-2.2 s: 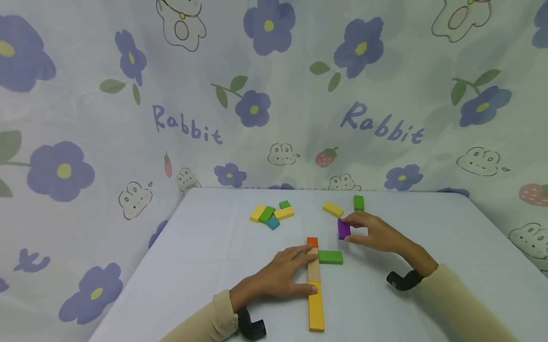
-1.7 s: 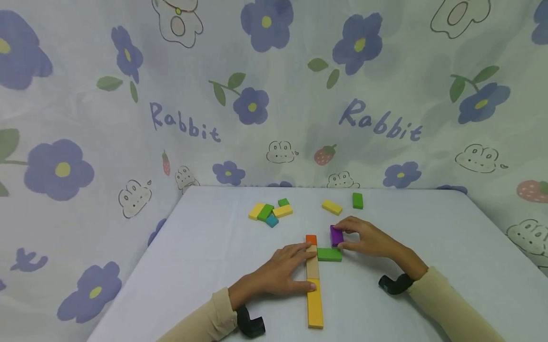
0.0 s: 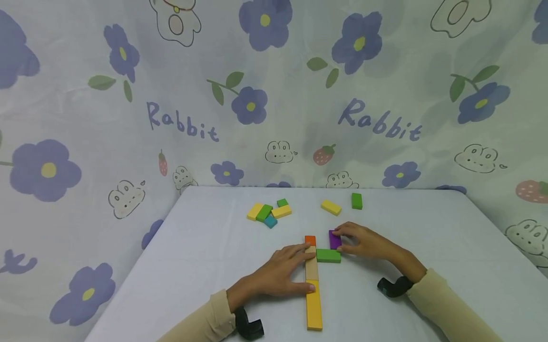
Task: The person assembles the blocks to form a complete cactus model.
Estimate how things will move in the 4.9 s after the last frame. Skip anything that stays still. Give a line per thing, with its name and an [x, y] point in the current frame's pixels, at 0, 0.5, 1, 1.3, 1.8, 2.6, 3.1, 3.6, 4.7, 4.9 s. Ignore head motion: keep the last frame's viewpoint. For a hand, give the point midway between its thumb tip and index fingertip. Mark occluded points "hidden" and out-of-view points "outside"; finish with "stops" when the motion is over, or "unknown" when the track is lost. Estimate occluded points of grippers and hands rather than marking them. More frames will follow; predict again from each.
right hand: [332, 246] [332, 248] [332, 247] [333, 247] [335, 240] [347, 214] [353, 203] stops

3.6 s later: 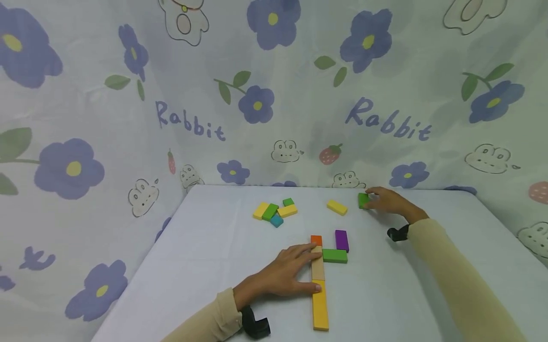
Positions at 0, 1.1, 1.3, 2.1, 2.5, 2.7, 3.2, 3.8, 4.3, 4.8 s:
green rectangular block: [364, 200] [364, 201] [365, 201] [345, 207] [338, 207] [338, 212] [340, 219] stops
right hand: [361, 200] [361, 202] [363, 201] [341, 209] [335, 209] [336, 215] [338, 221] [337, 224] [337, 226] [335, 229]

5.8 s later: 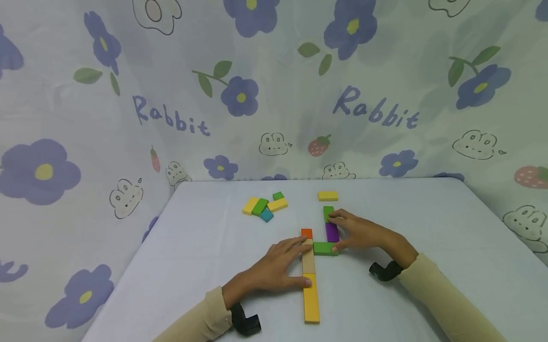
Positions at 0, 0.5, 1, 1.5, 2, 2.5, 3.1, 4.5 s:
yellow rectangular block: [277, 204] [277, 204] [277, 204] [277, 204] [278, 206] [283, 208] [289, 210] [303, 217]
left hand: [308, 266] [300, 245] [278, 218] [265, 200] [269, 202] [276, 211] [285, 214] [300, 219]

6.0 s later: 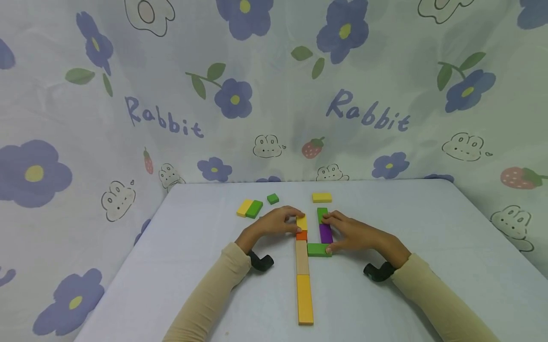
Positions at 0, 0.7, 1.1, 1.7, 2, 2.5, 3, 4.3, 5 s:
left hand: [299, 225] [299, 223] [299, 221] [300, 223] [300, 224] [298, 222] [298, 221] [294, 207] [310, 192]

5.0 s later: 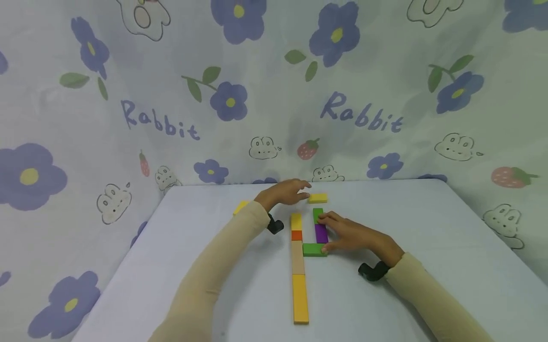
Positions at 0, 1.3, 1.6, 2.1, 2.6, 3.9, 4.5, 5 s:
yellow rectangular block: [318, 198] [314, 200] [312, 202] [300, 198] [292, 202] [295, 207] stops
left hand: [306, 193] [309, 206] [309, 204] [297, 199] [290, 204] [294, 208] stops

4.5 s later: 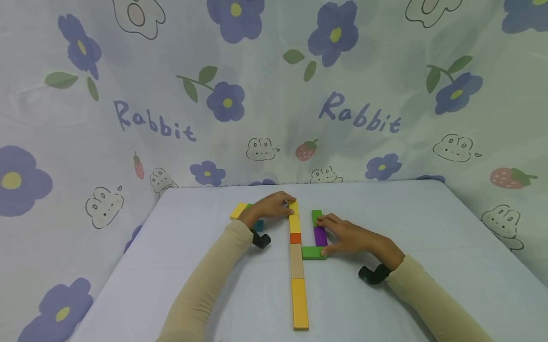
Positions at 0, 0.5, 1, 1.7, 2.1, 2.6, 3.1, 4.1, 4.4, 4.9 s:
green rectangular block: [248, 207] [248, 207] [248, 207] [248, 207] [248, 207] [248, 207] [248, 213] [243, 214] [248, 219] [262, 227]
left hand: [291, 208] [292, 211] [292, 211] [286, 205] [257, 217] [238, 213] [246, 215] [247, 219] [250, 224] [260, 230]

